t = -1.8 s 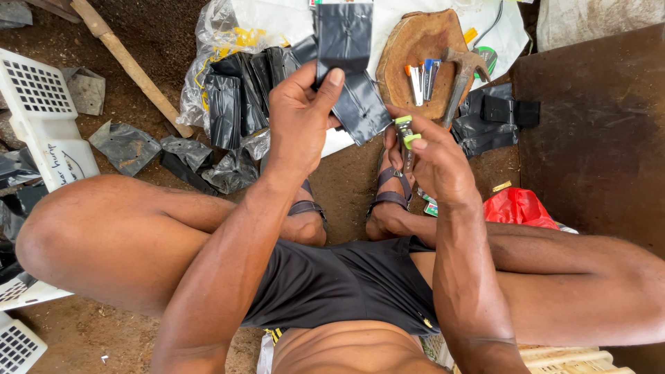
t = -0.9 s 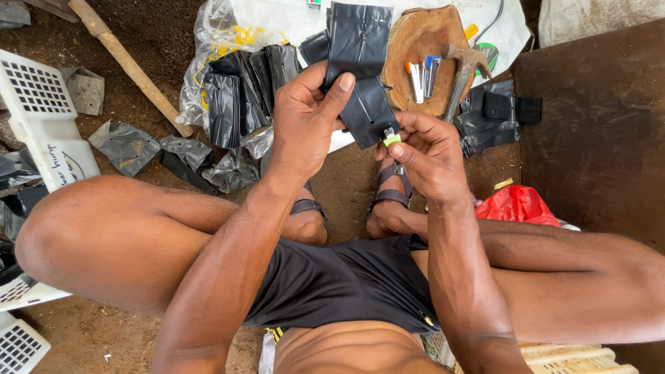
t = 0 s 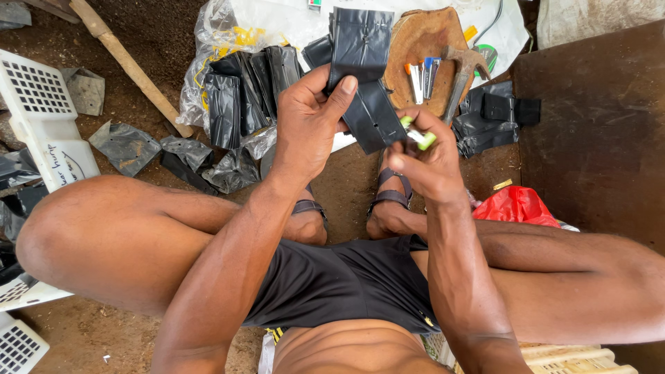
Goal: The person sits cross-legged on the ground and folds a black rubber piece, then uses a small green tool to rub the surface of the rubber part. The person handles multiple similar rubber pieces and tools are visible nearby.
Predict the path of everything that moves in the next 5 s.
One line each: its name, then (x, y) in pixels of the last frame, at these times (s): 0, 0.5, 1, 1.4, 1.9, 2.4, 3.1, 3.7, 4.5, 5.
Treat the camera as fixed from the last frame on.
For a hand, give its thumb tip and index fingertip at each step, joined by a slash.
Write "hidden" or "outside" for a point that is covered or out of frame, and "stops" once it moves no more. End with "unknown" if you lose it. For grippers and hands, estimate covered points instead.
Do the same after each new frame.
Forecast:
bunch of black plastic bags: (363, 81) (365, 89) (364, 86) (342, 66) (355, 74) (363, 77) (368, 86) (359, 70) (348, 46) (354, 42)
small green and metal stapler: (417, 134) (429, 132) (440, 135) (399, 136) (388, 142) (392, 138) (440, 126) (421, 115) (409, 128) (396, 128)
left hand: (352, 82)/(361, 71) (356, 84)/(365, 94) (355, 91)/(364, 85) (332, 68)/(341, 59) (344, 77)/(355, 65) (354, 82)/(362, 72) (364, 106)/(369, 88) (347, 67)/(358, 71) (334, 40)/(346, 37) (341, 33)/(354, 28)
right hand: (393, 156)/(395, 126) (380, 134)/(400, 125) (400, 119)/(406, 127) (407, 137)/(385, 111) (384, 147)/(379, 119) (388, 143)/(387, 123) (407, 114)/(408, 103) (392, 100)/(403, 97) (417, 123)/(392, 97) (399, 136)/(389, 111)

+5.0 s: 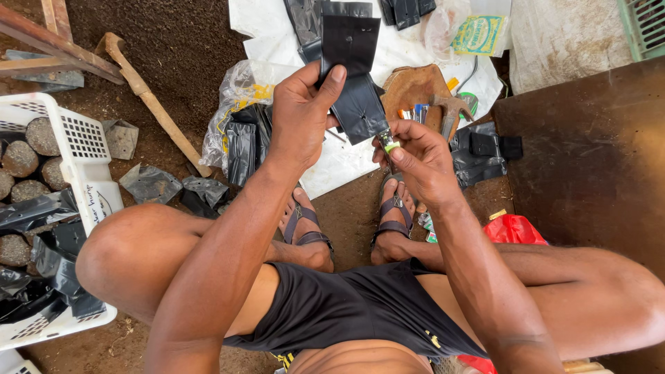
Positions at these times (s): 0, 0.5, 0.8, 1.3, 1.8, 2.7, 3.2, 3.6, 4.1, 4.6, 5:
bunch of black plastic bags: (351, 78) (361, 85) (365, 87) (365, 88) (364, 92) (366, 92) (350, 70) (359, 77) (362, 79) (366, 89) (365, 93)
small green and metal stapler: (390, 146) (387, 145) (387, 143) (414, 144) (433, 130) (427, 128) (382, 140) (388, 137) (387, 134) (423, 136) (422, 131)
left hand: (340, 71)/(351, 68) (351, 80)/(359, 78) (354, 82)/(362, 79) (353, 84)/(364, 80) (353, 85)/(365, 89) (357, 87)/(366, 88) (339, 68)/(350, 67) (346, 73)/(358, 74) (350, 76)/(362, 75) (354, 100)/(365, 85) (356, 93)/(367, 94)
right hand: (393, 152)/(383, 133) (386, 149)/(381, 128) (387, 147)/(382, 130) (392, 146)/(392, 133) (399, 129)/(411, 107) (399, 125)/(399, 129) (383, 153)/(377, 129) (387, 144)/(382, 122) (387, 141)/(383, 124) (392, 131)/(396, 131) (385, 131)/(398, 127)

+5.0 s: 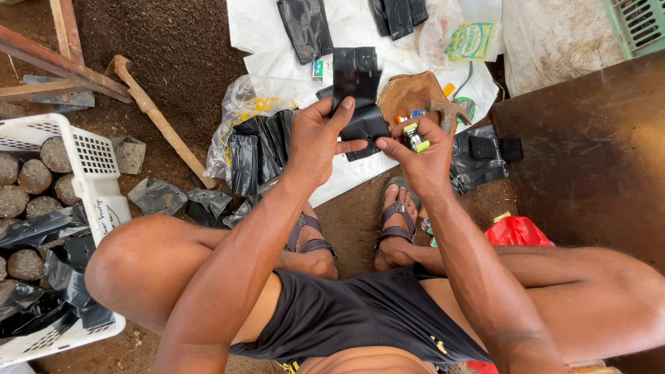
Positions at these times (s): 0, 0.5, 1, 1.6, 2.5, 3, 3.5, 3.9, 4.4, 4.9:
bunch of black plastic bags: (357, 104) (358, 104) (340, 85) (357, 96) (366, 106) (357, 105) (347, 92) (337, 85) (351, 94) (353, 95)
small green and metal stapler: (416, 138) (423, 137) (377, 145) (384, 146) (434, 139) (415, 141) (396, 146) (375, 148) (382, 148) (383, 147)
left hand: (349, 104)/(360, 104) (350, 102)/(359, 104) (331, 85)/(340, 85) (347, 96)/(356, 94) (366, 127)/(366, 103) (348, 104)/(357, 102) (338, 92)/(348, 93) (327, 84)/(338, 82) (340, 93)/(350, 96) (342, 94)/(353, 96)
right hand: (379, 140)/(392, 135) (393, 134)/(396, 143) (380, 155)/(371, 137) (382, 151)/(378, 131) (407, 140)/(403, 122) (389, 134)/(390, 136) (399, 155)/(382, 138) (375, 161)/(370, 139) (380, 157)/(373, 135) (381, 156)/(377, 135)

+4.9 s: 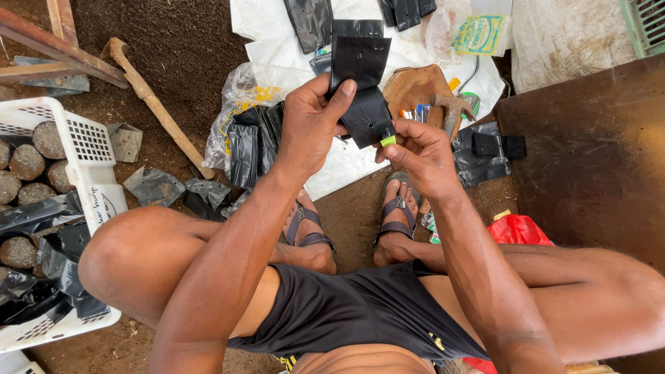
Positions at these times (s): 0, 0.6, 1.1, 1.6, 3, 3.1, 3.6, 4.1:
bunch of black plastic bags: (361, 86) (360, 85) (360, 86) (364, 89) (347, 81) (339, 76) (357, 85) (362, 89)
left hand: (349, 85)/(360, 87) (348, 86)/(358, 82) (348, 87)/(358, 84) (353, 92)/(361, 87) (340, 80)/(349, 84) (330, 79)/(341, 76) (346, 84)/(356, 90) (351, 91)/(362, 90)
right hand: (387, 150)/(382, 128) (390, 152)/(385, 125) (387, 154)/(382, 125) (387, 151)/(383, 134) (407, 145)/(382, 132) (395, 148)/(375, 130) (391, 149)/(384, 128) (388, 149)/(385, 127)

